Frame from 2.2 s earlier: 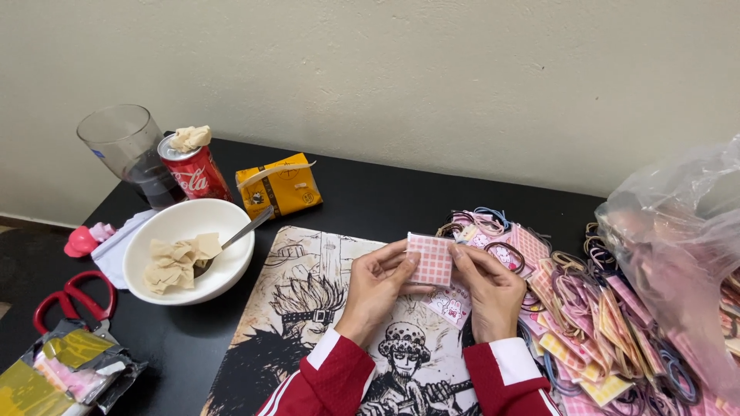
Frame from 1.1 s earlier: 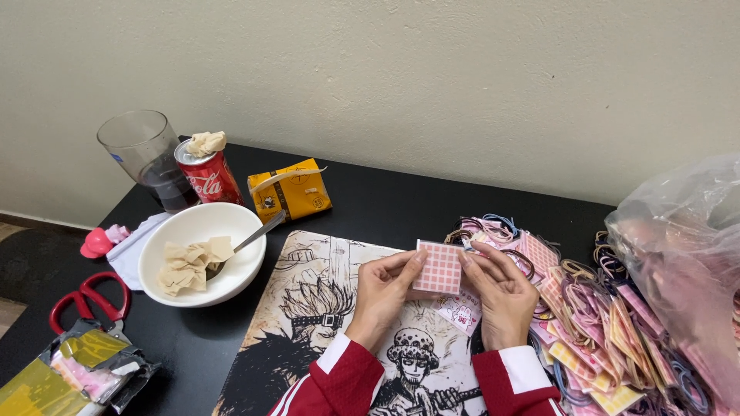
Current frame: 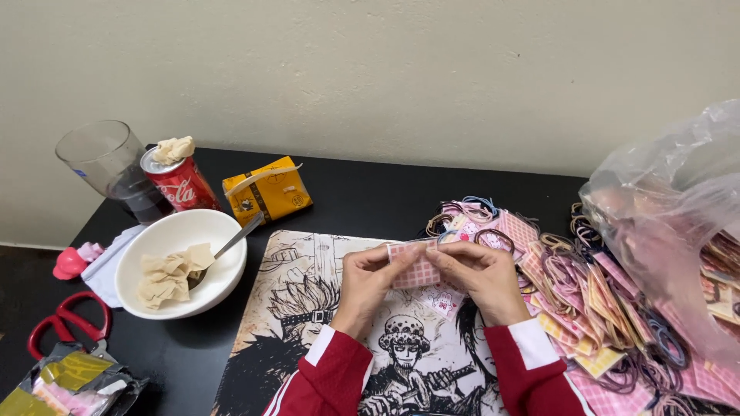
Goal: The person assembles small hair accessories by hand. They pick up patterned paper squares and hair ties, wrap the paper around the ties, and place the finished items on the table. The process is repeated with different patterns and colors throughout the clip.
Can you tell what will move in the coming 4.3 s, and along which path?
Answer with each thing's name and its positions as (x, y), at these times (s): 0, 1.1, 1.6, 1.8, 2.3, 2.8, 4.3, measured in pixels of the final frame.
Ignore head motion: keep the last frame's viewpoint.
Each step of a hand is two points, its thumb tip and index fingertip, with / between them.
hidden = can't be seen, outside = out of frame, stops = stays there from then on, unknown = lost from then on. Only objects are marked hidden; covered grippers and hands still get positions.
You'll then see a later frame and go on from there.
pink checkered paper packet: (441, 303) (431, 283) (425, 266) (426, 273) (426, 264) (419, 257) (422, 262)
left hand: (425, 254)/(420, 246) (455, 298)/(444, 262) (437, 281)/(435, 278) (444, 297)/(437, 263) (430, 284)/(435, 264) (410, 251)/(409, 235) (428, 264)/(427, 242)
right hand: (429, 256)/(430, 249) (653, 316)/(669, 283) (436, 241)/(434, 235) (438, 246)/(437, 233) (439, 245)/(437, 234) (434, 244)/(436, 224) (431, 257)/(434, 241)

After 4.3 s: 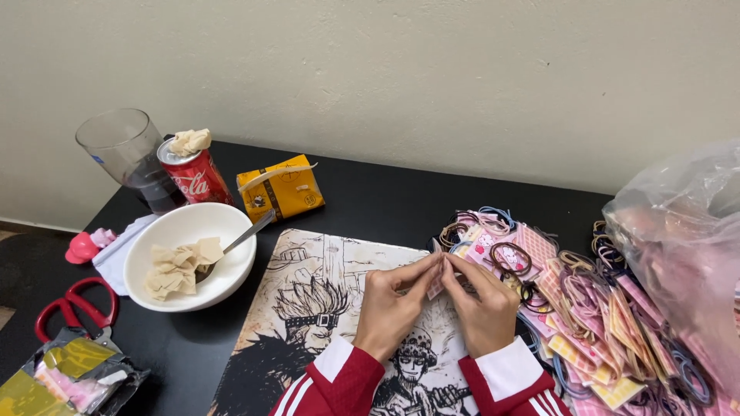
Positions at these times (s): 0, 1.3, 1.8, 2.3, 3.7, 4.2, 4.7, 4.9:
pink checkered paper packet: (435, 275) (427, 265) (416, 267) (421, 268) (416, 263) (410, 258) stops
blue hair ties: (515, 330) (515, 330) (515, 330) (515, 330) (455, 272) (450, 303) (435, 277) (450, 283)
left hand: (440, 277)/(441, 254) (426, 265)/(422, 248) (438, 269)/(435, 260) (432, 267)/(427, 249) (433, 272)/(425, 247) (428, 265)/(417, 241) (425, 263)/(415, 239) (424, 260)/(414, 238)
right hand: (444, 270)/(448, 253) (465, 259)/(468, 242) (457, 253)/(454, 245) (479, 290)/(472, 274) (470, 284)/(453, 260) (444, 303)/(442, 288) (440, 290)/(434, 282) (449, 278)/(448, 272)

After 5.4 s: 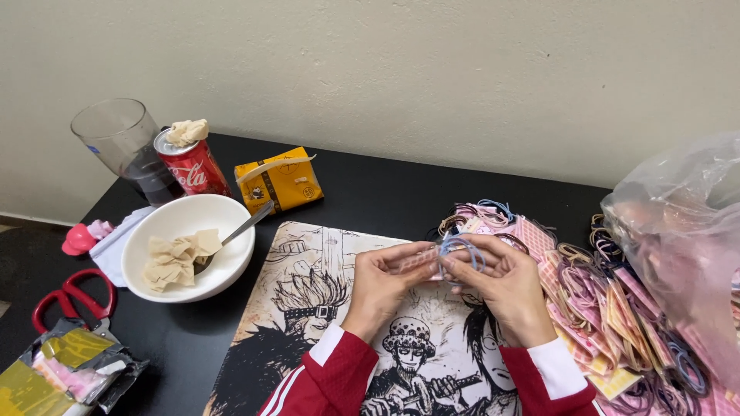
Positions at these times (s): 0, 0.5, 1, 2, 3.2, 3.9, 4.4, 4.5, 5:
pink checkered paper packet: (421, 261) (422, 263) (423, 265) (423, 263) (433, 263) (435, 267) (437, 265) (438, 266) (427, 253)
left hand: (443, 271)/(430, 241) (448, 273)/(435, 243) (457, 275)/(445, 247) (450, 269)/(445, 258) (433, 261)/(433, 249) (432, 265)/(432, 251) (434, 263)/(434, 248) (434, 265)/(435, 247) (426, 255)/(420, 229)
right hand: (445, 267)/(455, 239) (450, 255)/(457, 241) (448, 264)/(456, 249) (439, 262)/(437, 253) (455, 257)/(450, 245) (452, 269)/(441, 259) (442, 280)/(431, 264) (437, 282)/(423, 274) (452, 267)/(452, 238)

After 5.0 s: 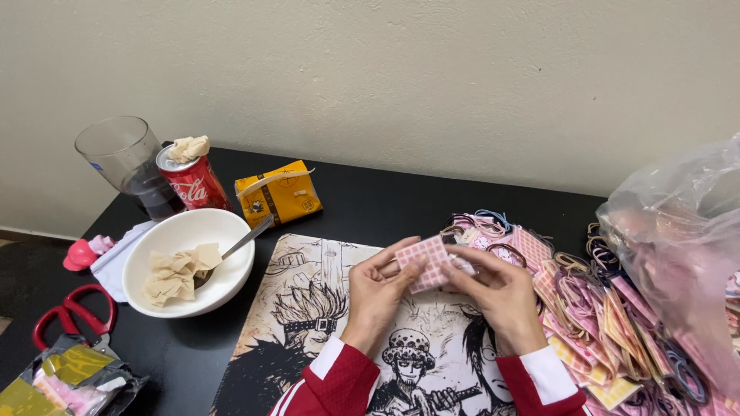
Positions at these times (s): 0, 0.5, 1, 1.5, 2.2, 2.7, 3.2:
pink checkered paper packet: (424, 263) (438, 280) (442, 276) (435, 284) (442, 271) (441, 271) (433, 275)
left hand: (424, 266)/(417, 239) (429, 272)/(430, 254) (425, 271)/(428, 254) (433, 275)/(433, 260) (439, 277)/(435, 258) (443, 281)/(438, 258) (433, 270)/(431, 258)
right hand: (450, 278)/(449, 249) (459, 275)/(458, 248) (477, 254)/(465, 254) (461, 266)/(455, 256) (467, 261)/(465, 249) (465, 263)/(466, 248) (455, 268)/(457, 250)

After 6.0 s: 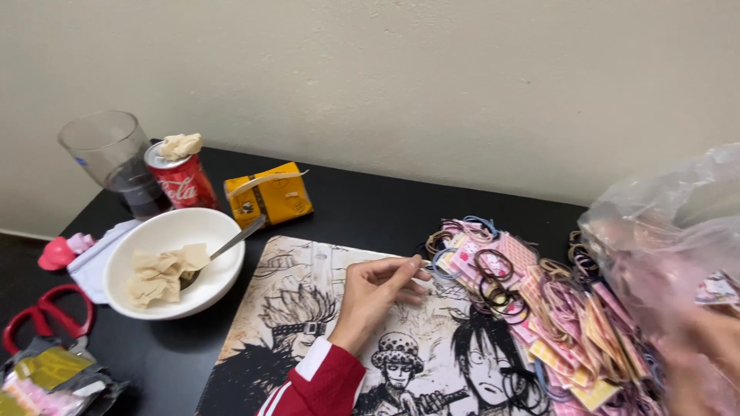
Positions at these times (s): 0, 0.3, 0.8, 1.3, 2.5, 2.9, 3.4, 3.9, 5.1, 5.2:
pink checkered cartoon paper packet: (466, 259) (466, 259) (466, 259) (469, 263) (455, 258) (428, 279) (412, 275) (404, 270) (436, 264) (433, 264)
dark brown hair ties: (494, 265) (494, 265) (496, 271) (497, 264) (457, 247) (437, 246) (445, 247) (431, 251) (435, 256) (435, 262)
left hand: (418, 261)/(427, 266) (415, 263)/(423, 265) (419, 264)/(424, 263) (420, 263)/(425, 263) (440, 278)/(437, 257) (440, 275)/(426, 240) (416, 270)/(408, 249) (417, 267)/(410, 255) (455, 297)/(438, 252) (441, 284)/(441, 260)
right hand: (629, 335)/(620, 289) (486, 292)/(492, 264) (487, 272)/(481, 265) (498, 272)/(494, 264) (458, 260)/(461, 241) (446, 259)/(447, 246) (462, 253)/(466, 241) (444, 258)/(446, 245) (436, 272)/(443, 255) (437, 270)/(444, 254)

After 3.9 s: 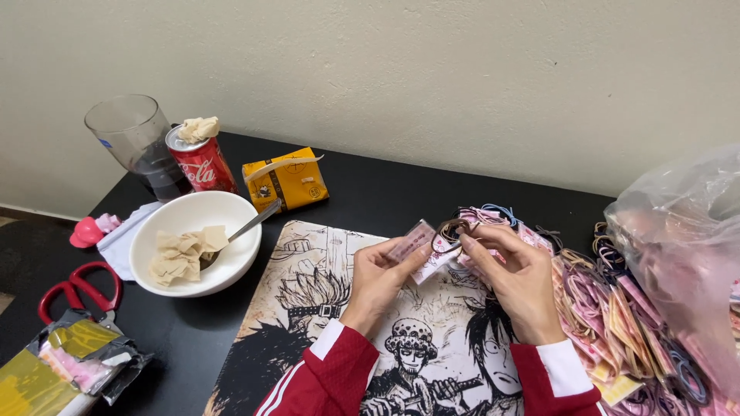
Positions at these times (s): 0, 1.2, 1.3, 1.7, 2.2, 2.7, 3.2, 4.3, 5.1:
pink checkered cartoon paper packet: (421, 251) (452, 245) (448, 245) (438, 271) (438, 258) (433, 261) (440, 263) (417, 250) (414, 259)
dark brown hair ties: (449, 236) (453, 241) (454, 247) (440, 252) (454, 241) (451, 266) (458, 263) (472, 266) hidden
left hand: (434, 251)/(427, 239) (472, 282)/(456, 237) (459, 269)/(459, 245) (440, 253)/(447, 267) (436, 252)/(445, 262) (436, 261)/(431, 240) (441, 263)/(438, 246) (421, 249)/(410, 216) (440, 263)/(432, 248)
right hand: (463, 243)/(464, 229) (453, 257)/(461, 240) (455, 255)/(462, 239) (449, 258)/(454, 238) (449, 261)/(452, 242) (451, 262)/(452, 247) (457, 262)/(463, 242) (458, 251)/(463, 240) (431, 267)/(437, 242)

